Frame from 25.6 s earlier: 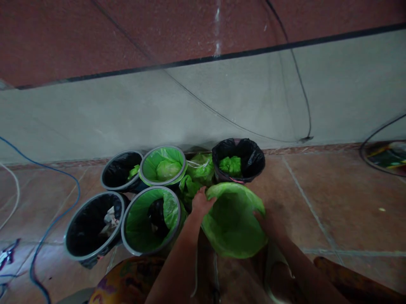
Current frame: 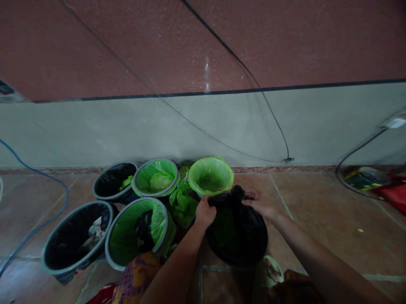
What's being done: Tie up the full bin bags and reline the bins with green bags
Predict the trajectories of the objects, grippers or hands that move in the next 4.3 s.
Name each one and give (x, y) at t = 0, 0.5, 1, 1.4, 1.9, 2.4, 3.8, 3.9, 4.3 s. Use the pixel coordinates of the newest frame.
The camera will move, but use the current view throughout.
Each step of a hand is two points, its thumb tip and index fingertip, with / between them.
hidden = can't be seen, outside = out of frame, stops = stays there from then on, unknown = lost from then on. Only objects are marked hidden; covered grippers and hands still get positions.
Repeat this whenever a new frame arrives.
left hand: (212, 208)/(214, 198) (213, 210)/(218, 209) (218, 215)/(221, 212) (222, 213)/(225, 207) (207, 200)/(210, 196) (211, 208)/(214, 205) (211, 208)/(210, 209) stops
right hand: (243, 203)/(240, 198) (243, 209)/(235, 208) unknown

